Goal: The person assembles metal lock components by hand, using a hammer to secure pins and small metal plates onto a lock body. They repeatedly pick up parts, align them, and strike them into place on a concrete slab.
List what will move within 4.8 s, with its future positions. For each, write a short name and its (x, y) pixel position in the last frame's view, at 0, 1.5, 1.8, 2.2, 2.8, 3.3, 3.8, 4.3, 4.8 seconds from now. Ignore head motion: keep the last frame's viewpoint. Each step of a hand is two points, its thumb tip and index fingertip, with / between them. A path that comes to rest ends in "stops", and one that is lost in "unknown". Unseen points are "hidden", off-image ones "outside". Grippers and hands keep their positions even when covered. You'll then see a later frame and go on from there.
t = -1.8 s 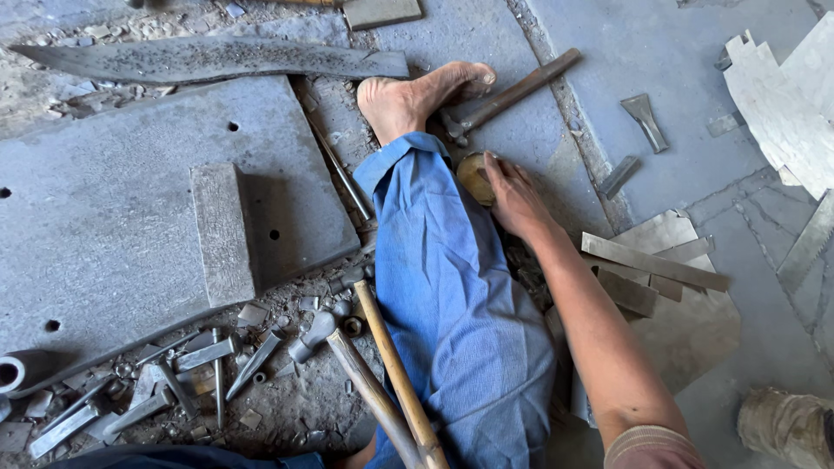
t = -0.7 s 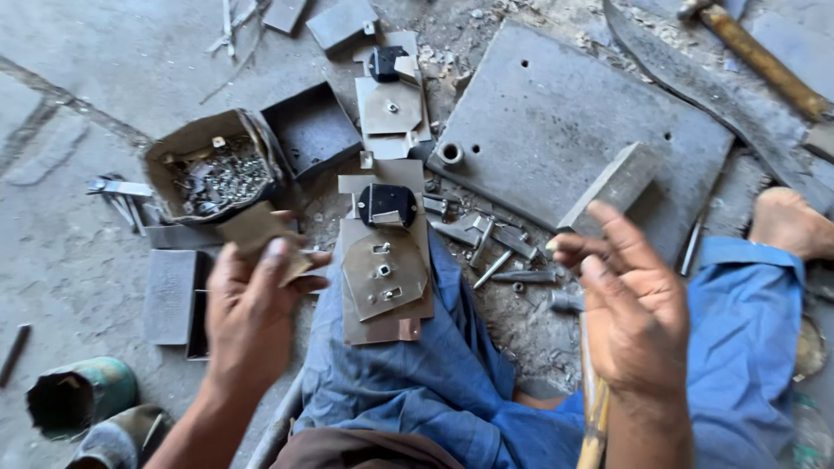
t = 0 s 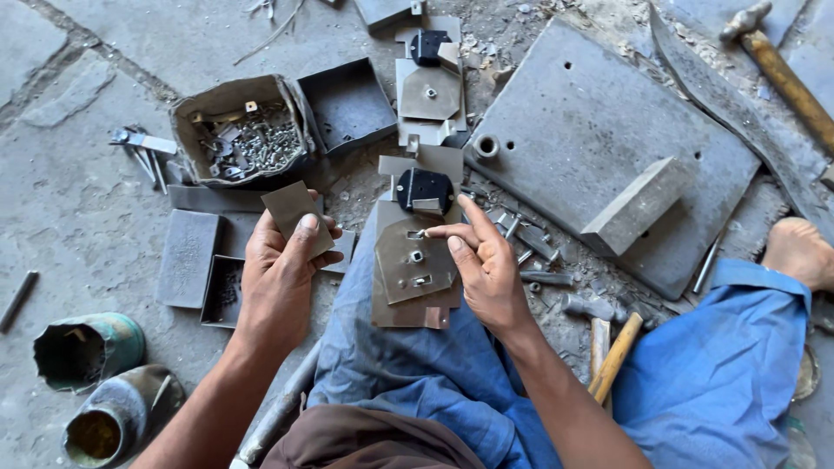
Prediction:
small rectangular metal plate: (297, 218) (331, 238) (337, 234) (331, 231) (435, 260) stops
left hand: (308, 217)/(315, 199) (338, 237)/(344, 225) (339, 233)/(342, 219) (328, 228)/(336, 213) (423, 253)/(426, 250) (428, 253)/(423, 246) stops
right hand: (455, 239)/(463, 195) (461, 289)/(479, 244) (460, 297)/(478, 249) (452, 307)/(473, 263) (460, 267)/(456, 263) (448, 266)/(449, 267) stops

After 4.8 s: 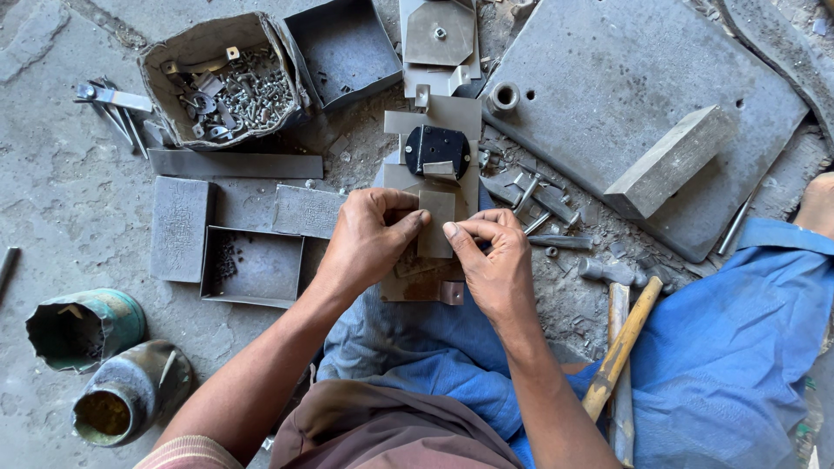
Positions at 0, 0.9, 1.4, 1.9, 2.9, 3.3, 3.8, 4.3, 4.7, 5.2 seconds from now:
small rectangular metal plate: (437, 224) (436, 225) (440, 226) (445, 227) (545, 275) (608, 187) (685, 59) (638, 125) (667, 147) (632, 137)
rectangular steel block: (670, 163) (670, 163) (670, 163) (670, 163) (670, 163) (670, 163) (711, 161) (788, 89) stops
left hand: (425, 215)/(419, 206) (425, 218)/(419, 208) (428, 220)/(416, 200) (432, 216)/(423, 194) (480, 300)/(487, 294) (491, 224)/(495, 222) (592, 98)/(599, 92) (595, 160)/(593, 157) (589, 169)/(583, 172) (546, 212)/(539, 213)
right hand: (447, 229)/(450, 228) (447, 231)/(454, 228) (448, 233)/(455, 227) (449, 227)/(455, 223) (621, 238)/(660, 190) (665, 252)/(713, 206) (614, 202)/(691, 165) (718, 166)/(757, 143) (616, 168)/(656, 144) (602, 162)/(628, 137)

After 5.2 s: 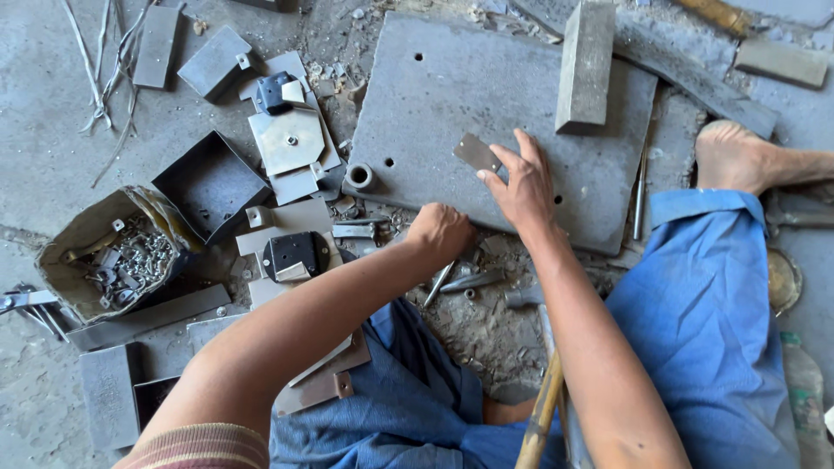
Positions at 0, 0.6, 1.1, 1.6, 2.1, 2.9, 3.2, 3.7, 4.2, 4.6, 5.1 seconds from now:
small rectangular metal plate: (477, 154) (438, 160) (418, 161) (402, 161) stops
ball-peen hammer with pale grey handle: (554, 352) (554, 352) (554, 352) (554, 352) (554, 352) (576, 367) (537, 337) (476, 164) (419, 163) (365, 174) (346, 135)
short hollow metal cylinder: (360, 177) (360, 177) (360, 177) (368, 195) (391, 246) stops
pointed steel punch: hidden (377, 88) (331, 71) (328, 83) (376, 118) (402, 136) (405, 136) (420, 150) stops
left hand: (454, 237)/(449, 240) (373, 76)/(376, 72) (331, 68)/(328, 60) (333, 85)/(334, 82) (380, 122)/(383, 124) (406, 145)/(407, 145) (407, 148)/(408, 145) (415, 160)/(423, 152) stops
right hand: (481, 176)/(496, 145) (451, 179)/(464, 153) (439, 187)/(447, 156) (372, 193)/(370, 182) (524, 351)/(527, 310) (582, 365)/(577, 341) (535, 362)/(555, 321) (514, 223)/(591, 144) (472, 204)/(497, 127) (442, 187)/(451, 124) (441, 188)/(441, 116)

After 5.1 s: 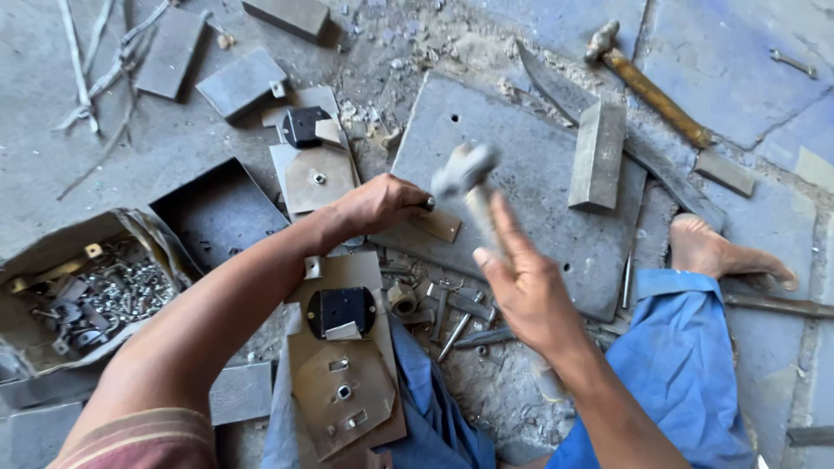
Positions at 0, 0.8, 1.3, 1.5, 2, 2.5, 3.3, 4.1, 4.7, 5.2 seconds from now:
small rectangular metal plate: (437, 224) (437, 224) (423, 223) (450, 194) (435, 211) (434, 215) (441, 221) stops
ball-peen hammer with pale grey handle: (495, 241) (542, 307) (540, 287) (540, 287) (540, 287) (540, 287) (524, 305) (460, 270) (448, 253) (465, 260)
pointed steel punch: (427, 205) (397, 152) (373, 154) (383, 151) (398, 172) (414, 186) (414, 192) (426, 206) hidden hidden
left hand: (420, 215)/(428, 207) (404, 164)/(403, 161) (382, 163)/(385, 162) (387, 157)/(392, 151) (404, 179)/(402, 175) (420, 194)/(418, 192) (415, 202)/(412, 198) (420, 221)/(421, 216) (419, 217)/(424, 211) (414, 218)/(414, 215)
right hand: (482, 260)/(500, 198) (521, 281)/(544, 259) (417, 239)/(425, 215) (443, 191)/(450, 187) (446, 207)/(455, 208) (444, 214)/(454, 219) (523, 311)/(545, 279) (471, 287)/(472, 256) (475, 262)/(481, 208) (473, 272)/(480, 222)

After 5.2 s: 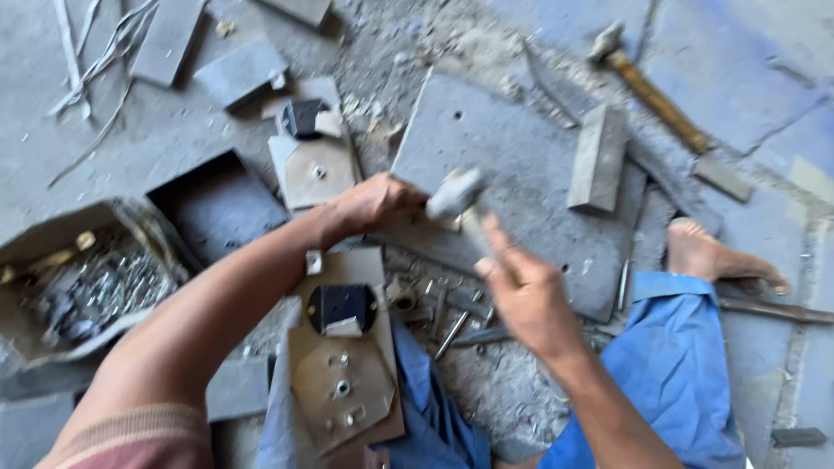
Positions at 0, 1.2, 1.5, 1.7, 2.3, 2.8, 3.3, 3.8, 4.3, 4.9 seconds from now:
small rectangular metal plate: (445, 214) (445, 214) (445, 214) (445, 214) (468, 229) (510, 256) hidden hidden hidden (492, 210)
ball-peen hammer with pale grey handle: (490, 254) (592, 411) (605, 428) (620, 442) (635, 449) (657, 451) outside (674, 390) (609, 414) (648, 447)
small dark steel punch: hidden hidden hidden (456, 239) (506, 223) (534, 251) (552, 262) (550, 255) (526, 201) hidden
left hand: (420, 211)/(420, 207) (470, 240)/(462, 241) (449, 276)/(439, 259) (455, 239)/(442, 242) (508, 231)/(509, 224) (538, 258)/(540, 252) (543, 257)/(545, 262) (551, 251)/(552, 248) (526, 226)/(515, 228) (476, 217)/(481, 213)
right hand: (481, 265)/(489, 215) (528, 358)/(544, 331) (530, 358)/(544, 332) (537, 363)/(548, 336) (541, 369)/(553, 341) (547, 369)/(565, 344) (630, 373)/(687, 360) (572, 328)/(603, 301) (532, 357)/(558, 333) (547, 360)/(569, 336)

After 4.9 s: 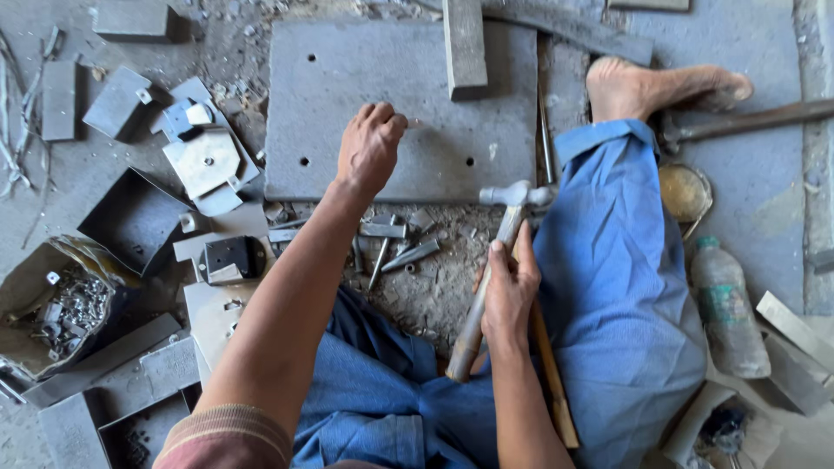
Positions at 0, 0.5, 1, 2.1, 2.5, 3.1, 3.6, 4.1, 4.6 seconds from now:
small rectangular metal plate: (409, 124) (412, 142) stops
ball-peen hammer with pale grey handle: (493, 267) (495, 264) (489, 261) (489, 184) (491, 182) (476, 200) (424, 178) (433, 162) (475, 188)
thick flat-ended steel punch: hidden hidden (393, 132) (440, 126) (446, 123) (375, 116) (408, 133) (398, 124) (376, 101)
left hand: (395, 137)/(400, 131) (412, 247)/(418, 239) (390, 131)/(398, 131) (436, 137)/(449, 117) (439, 129)/(453, 111) (387, 120)/(385, 110) (411, 143)/(414, 122) (403, 138)/(400, 125) (387, 112)/(385, 95)
right hand: (492, 245)/(519, 215) (494, 241)/(523, 212) (490, 240)/(520, 214) (467, 156)/(491, 99) (474, 162)/(496, 107) (460, 191)/(496, 130) (412, 157)/(399, 123) (414, 144)/(412, 79) (455, 165)/(480, 114)

